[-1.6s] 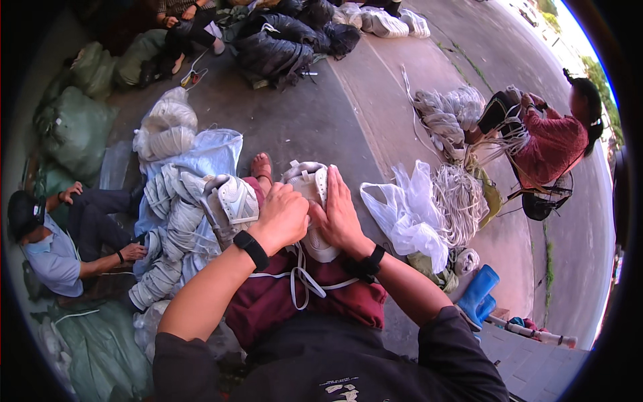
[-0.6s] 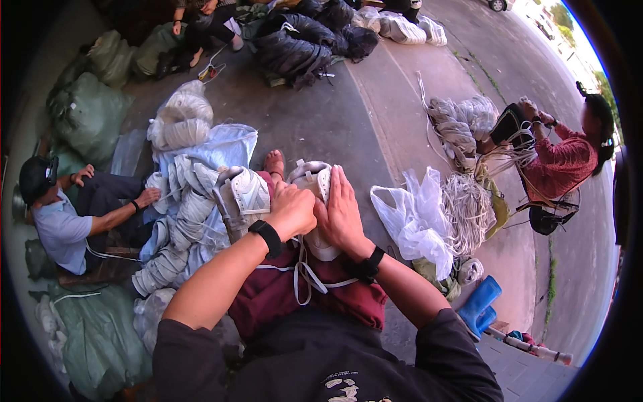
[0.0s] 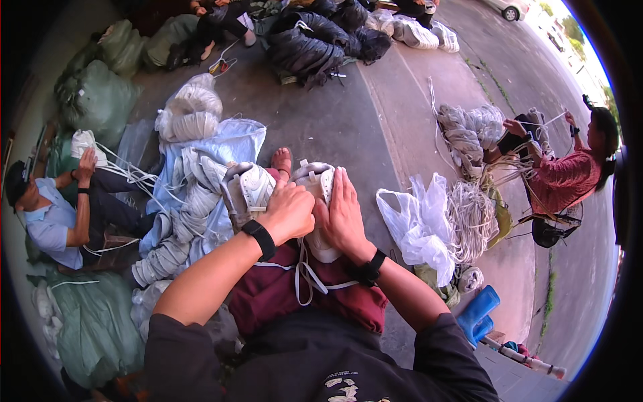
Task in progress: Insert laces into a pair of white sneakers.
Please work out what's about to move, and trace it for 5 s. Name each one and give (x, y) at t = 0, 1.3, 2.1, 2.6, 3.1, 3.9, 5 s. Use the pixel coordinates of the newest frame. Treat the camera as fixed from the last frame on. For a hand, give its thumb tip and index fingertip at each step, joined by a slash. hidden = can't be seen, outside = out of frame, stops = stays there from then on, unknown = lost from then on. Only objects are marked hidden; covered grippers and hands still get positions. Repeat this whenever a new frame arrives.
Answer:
white shoelace: (305, 273) (305, 279) (301, 276) (301, 277) (297, 270) (304, 265) (307, 259)
left hand: (312, 212)/(306, 210) (310, 213)/(309, 212) (302, 217)/(292, 216) (305, 214)/(300, 212) (305, 197)/(302, 197) (319, 228)/(319, 236) (321, 219)/(323, 237)
right hand: (322, 200)/(344, 169) (327, 198)/(342, 167) (312, 204)/(324, 171) (316, 207)/(326, 174) (316, 209)/(307, 186) (331, 213)/(327, 206) (339, 212)/(335, 207)

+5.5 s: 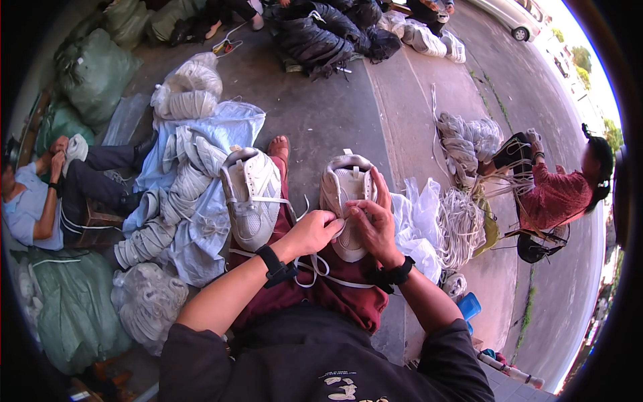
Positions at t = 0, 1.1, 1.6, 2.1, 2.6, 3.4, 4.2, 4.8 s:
white shoelace: (320, 261) (369, 204) (346, 218) (343, 219) (347, 207) (345, 210) stops
left hand: (345, 219)/(338, 232) (337, 219)/(331, 230) (339, 218)/(330, 223) (338, 219)/(331, 221) (333, 221)/(330, 230) (324, 223)/(317, 233) (331, 229)/(326, 212) (328, 218)/(332, 210)
right hand: (355, 208)/(351, 202) (486, 159)/(480, 155) (361, 214)/(367, 205) (361, 214)/(370, 213) (378, 186)/(392, 191) (369, 199)/(375, 200) stops

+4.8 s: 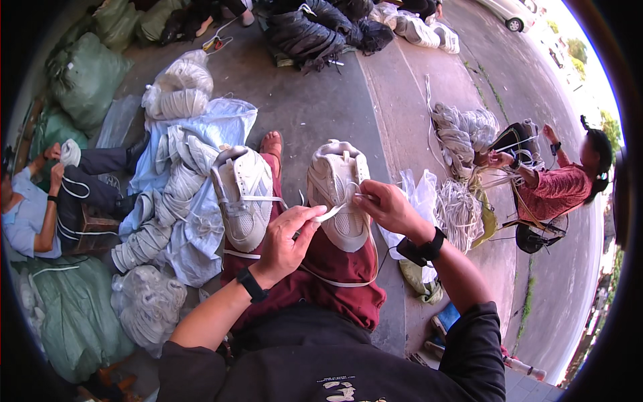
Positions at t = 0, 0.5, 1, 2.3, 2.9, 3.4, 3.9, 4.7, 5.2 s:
white sneaker: (339, 195) (338, 194) (337, 196) (340, 193) (339, 195) (338, 198) (341, 200) (348, 198) (355, 199)
white shoelace: (336, 210) (335, 211) (344, 207) (369, 176) (377, 172) (383, 181) (375, 249) (371, 207) (226, 150)
left hand: (321, 219)/(325, 210) (329, 238)/(322, 238) (334, 207)/(326, 205) (354, 226)/(330, 165) (353, 228)/(330, 168) (348, 233)/(333, 179) (354, 221)/(357, 216) (354, 207)/(352, 204) (93, 109)/(112, 99)
right hand: (360, 199)/(371, 198) (359, 195)/(369, 197) (359, 182)/(369, 192) (436, 108)/(435, 119) (449, 108)/(446, 122) (464, 134)/(455, 150) (421, 238)/(416, 258) (365, 272)/(366, 258) (368, 273)/(375, 264)

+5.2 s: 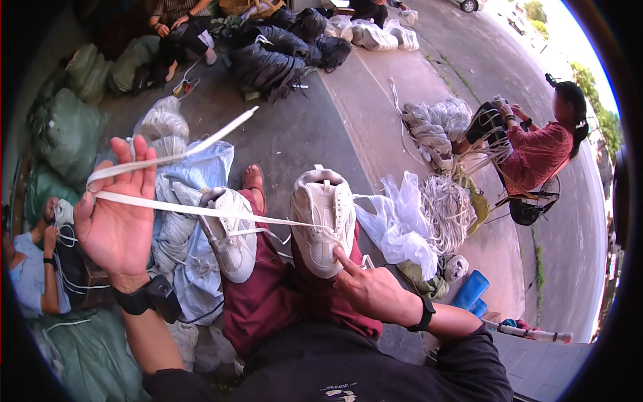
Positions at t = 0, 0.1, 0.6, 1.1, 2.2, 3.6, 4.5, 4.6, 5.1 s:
white shoelace: (191, 209) (197, 218) (284, 229) (308, 234) (213, 228) (188, 243) (190, 242) (213, 238) (315, 297)
left hand: (89, 195)/(100, 185) (92, 196)/(101, 186) (207, 219)/(208, 206) (296, 224)/(289, 224) (106, 216)/(102, 218) (56, 244)/(54, 243) (53, 191)/(55, 190) (87, 183)/(90, 187) (300, 225)/(295, 233)
right hand: (346, 286)/(352, 277) (350, 286)/(357, 279) (350, 317)/(350, 310) (340, 271)/(333, 253) (331, 226)/(344, 189) (351, 230)/(362, 194) (329, 264)/(337, 255) (331, 298)/(341, 285) (369, 392)/(362, 368)

